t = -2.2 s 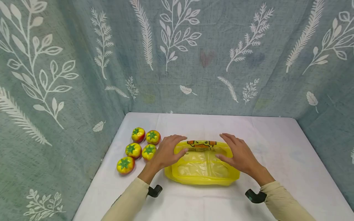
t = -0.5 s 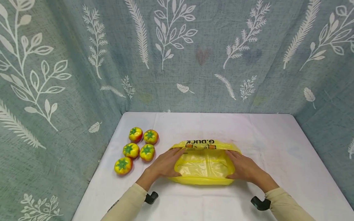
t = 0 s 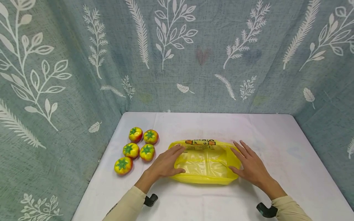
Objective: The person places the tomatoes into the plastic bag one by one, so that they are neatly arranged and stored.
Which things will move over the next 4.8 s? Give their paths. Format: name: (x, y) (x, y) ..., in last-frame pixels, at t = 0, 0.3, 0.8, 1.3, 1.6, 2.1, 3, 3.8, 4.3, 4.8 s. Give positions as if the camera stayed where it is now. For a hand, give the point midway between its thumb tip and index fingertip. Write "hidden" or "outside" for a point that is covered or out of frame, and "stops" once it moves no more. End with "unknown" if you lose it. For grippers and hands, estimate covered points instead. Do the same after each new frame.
yellow-red tomato: (123, 166) (123, 166) (123, 166) (123, 166) (123, 166) (123, 166) (123, 165) (121, 163) (140, 152) (167, 146)
left hand: (178, 159) (177, 158) (174, 158) (148, 154) (128, 155) (109, 156) (116, 161) (117, 159) (136, 149) (163, 143)

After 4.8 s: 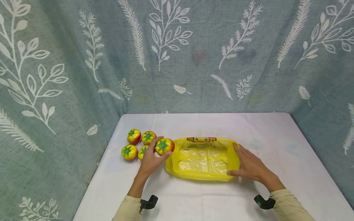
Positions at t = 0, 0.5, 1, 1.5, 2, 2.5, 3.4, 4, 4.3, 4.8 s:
yellow-red tomato: (164, 147) (193, 144) (215, 150) (227, 157) (228, 159) (228, 166) (228, 169) stops
left hand: (161, 144) (190, 143) (211, 149) (222, 156) (224, 159) (224, 167) (224, 170) (224, 170) (223, 164) (216, 152)

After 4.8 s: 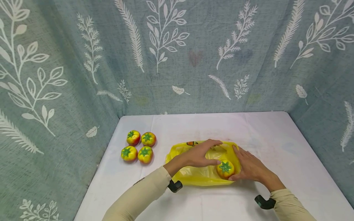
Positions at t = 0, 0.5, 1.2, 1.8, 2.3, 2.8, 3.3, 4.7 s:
left hand: (214, 152) (200, 143) (170, 139) (141, 143) (136, 148) (138, 151) stops

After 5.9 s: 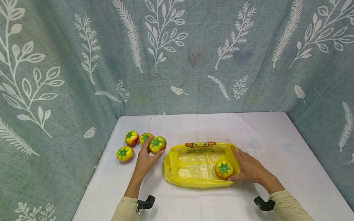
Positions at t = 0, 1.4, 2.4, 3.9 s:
yellow-red tomato: (158, 145) (190, 143) (208, 153) (220, 152)
left hand: (152, 143) (185, 142) (203, 152) (214, 152)

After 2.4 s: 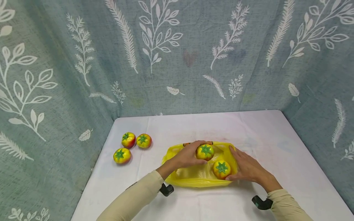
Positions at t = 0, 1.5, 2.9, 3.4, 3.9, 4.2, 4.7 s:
yellow-red tomato: (205, 152) (217, 151) stops
left hand: (200, 151) (211, 151) (212, 153) stops

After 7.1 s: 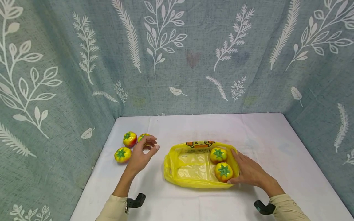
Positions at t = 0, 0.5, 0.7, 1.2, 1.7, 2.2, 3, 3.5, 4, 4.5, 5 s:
yellow-red tomato: (123, 155) (123, 155) (123, 155) (123, 155) (123, 155) (123, 155) (123, 155) (123, 155) (124, 157) (130, 151) (139, 146)
left hand: (151, 143) (122, 139) (113, 141) (102, 147) (109, 152) (113, 154) (116, 154) (116, 154) (117, 156) (124, 150) (134, 145)

